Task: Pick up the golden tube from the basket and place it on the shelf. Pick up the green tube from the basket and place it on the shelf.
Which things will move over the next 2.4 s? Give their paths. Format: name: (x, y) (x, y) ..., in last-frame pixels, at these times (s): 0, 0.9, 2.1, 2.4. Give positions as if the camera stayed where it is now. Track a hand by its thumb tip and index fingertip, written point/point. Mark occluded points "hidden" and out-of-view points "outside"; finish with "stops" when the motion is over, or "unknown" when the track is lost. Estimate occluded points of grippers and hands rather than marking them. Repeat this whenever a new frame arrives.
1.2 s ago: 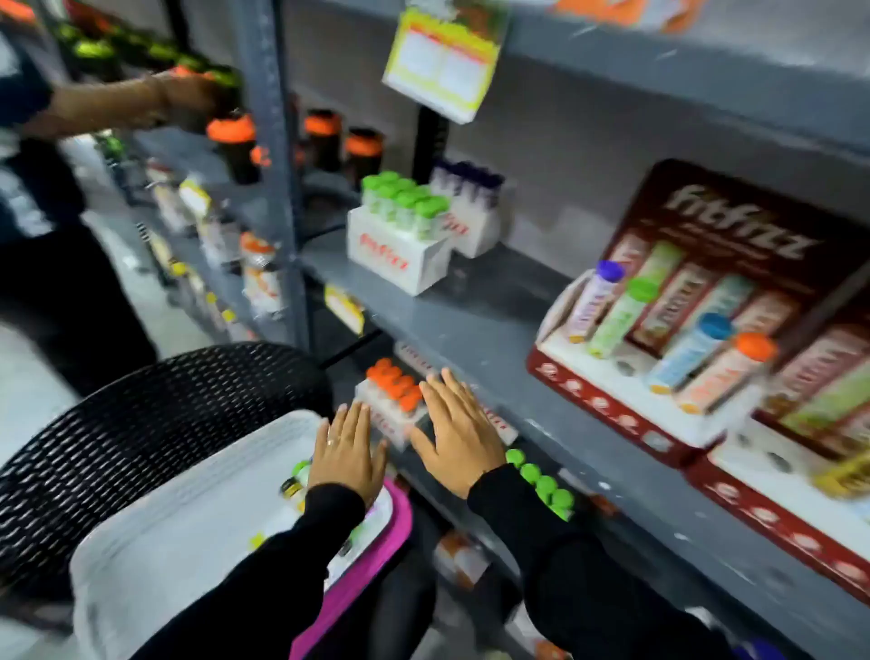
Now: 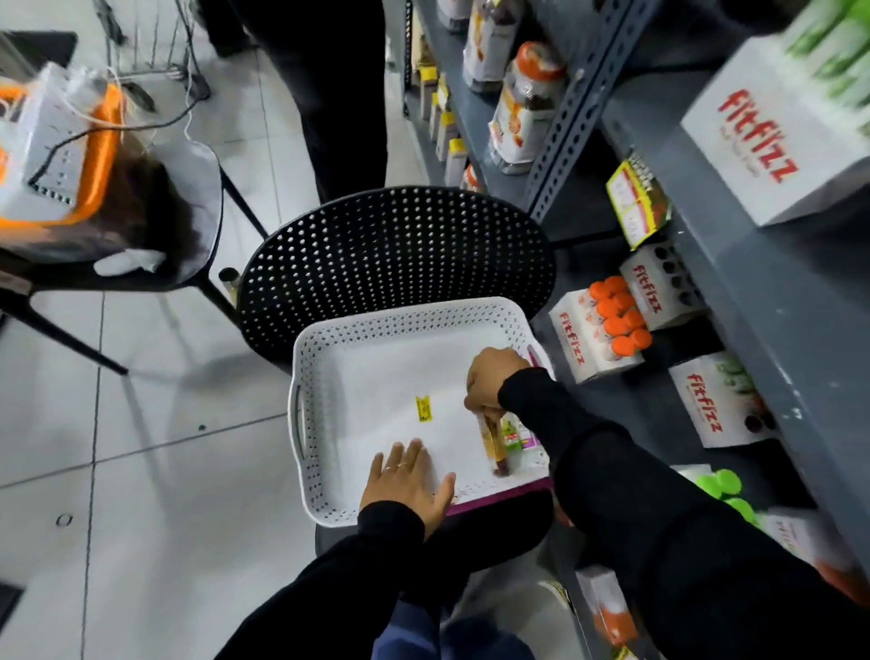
golden tube with black cap: (492, 438) outside outside outside
left hand: (450, 471)/(423, 441) outside/(840, 436) outside (667, 417)/(627, 385)
right hand: (479, 402)/(481, 405) outside outside (793, 355)/(792, 335)

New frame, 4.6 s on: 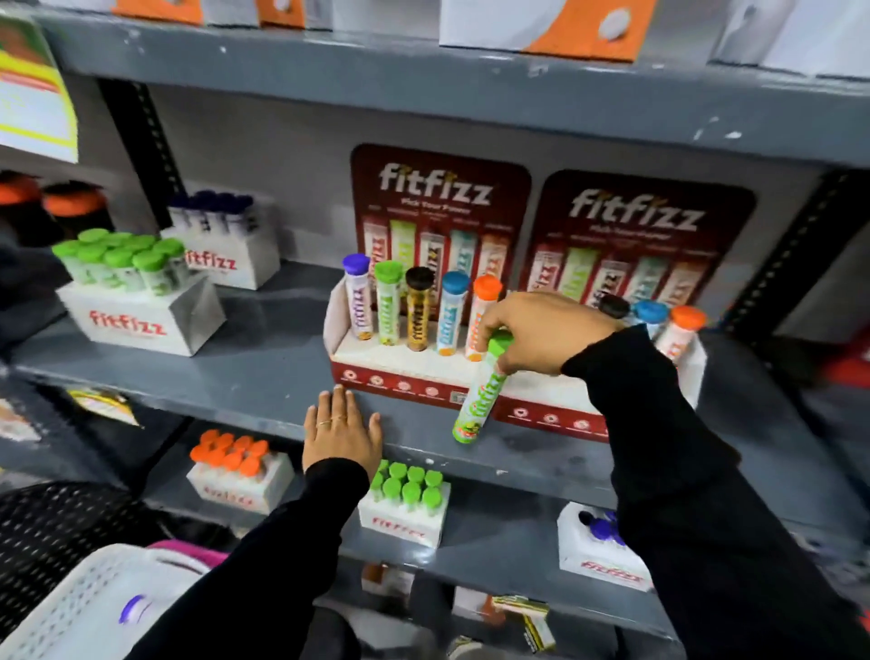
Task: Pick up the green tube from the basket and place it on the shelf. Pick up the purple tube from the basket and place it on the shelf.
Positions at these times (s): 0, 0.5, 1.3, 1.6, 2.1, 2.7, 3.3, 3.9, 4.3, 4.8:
green tube with green cap: (483, 391) (574, 330) (570, 334) (563, 349) stops
white tube with purple cap: (144, 611) (144, 611) (144, 611) (144, 611) (144, 611) (144, 611) (191, 572) (378, 398) (466, 373) (548, 332)
left hand: (373, 411)/(342, 388) (372, 410)/(344, 385) (373, 410)/(345, 384) (374, 408)/(346, 383) (274, 522)/(257, 519) outside outside (342, 425)/(333, 420) (379, 419)/(356, 392) (379, 416)/(357, 388)
right hand: (497, 361)/(473, 349) (616, 298)/(588, 285) (594, 312)/(581, 287) (581, 310)/(558, 284) (268, 454)/(259, 450) (120, 630)/(130, 601) (180, 555)/(187, 551) (348, 345)/(376, 359) (459, 341)/(457, 335) (559, 283)/(542, 274)

